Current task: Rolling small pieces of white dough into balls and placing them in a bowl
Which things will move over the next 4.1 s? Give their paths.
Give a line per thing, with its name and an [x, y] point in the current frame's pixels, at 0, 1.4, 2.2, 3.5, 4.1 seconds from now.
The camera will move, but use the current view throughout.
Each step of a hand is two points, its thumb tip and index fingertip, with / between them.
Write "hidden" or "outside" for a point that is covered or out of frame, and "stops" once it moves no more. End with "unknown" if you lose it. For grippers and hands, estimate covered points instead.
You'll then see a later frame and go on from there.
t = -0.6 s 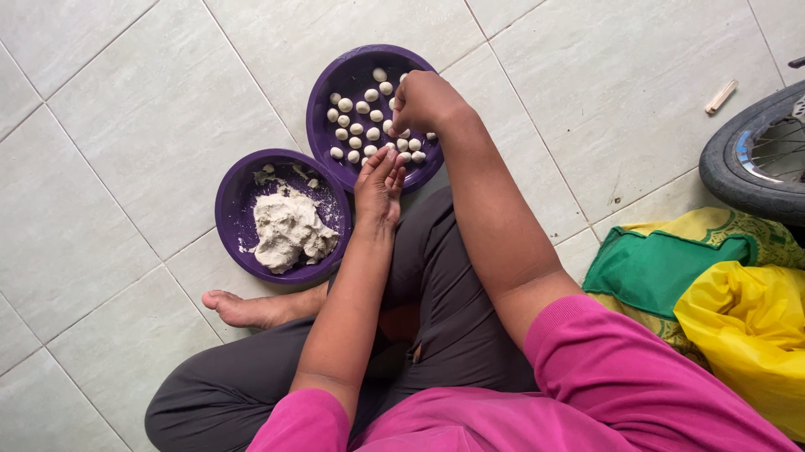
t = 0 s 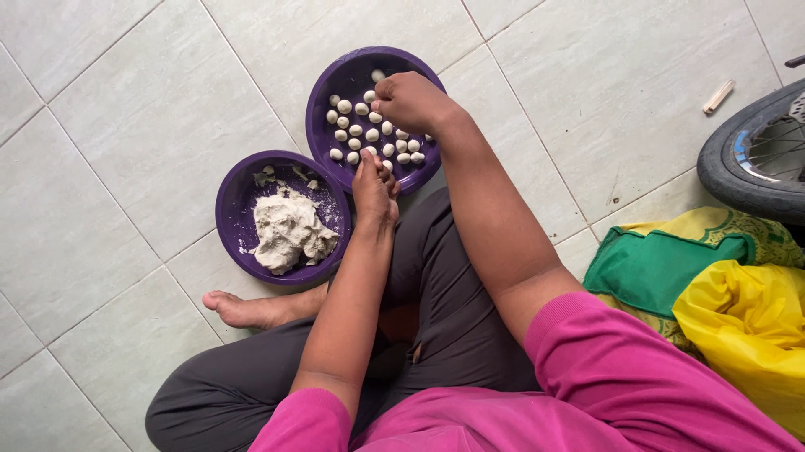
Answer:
large lump of white dough: [292, 230] [292, 230] [296, 224] [310, 236] [306, 236]
left hand: [364, 147]/[378, 165] [233, 245]/[234, 238] [278, 254]/[245, 219] [293, 276]/[266, 222] [294, 278]/[269, 228]
right hand: [373, 104]/[393, 113] [283, 211]/[266, 219] [274, 225]/[264, 197] [300, 233]/[278, 220] [296, 252]/[277, 231]

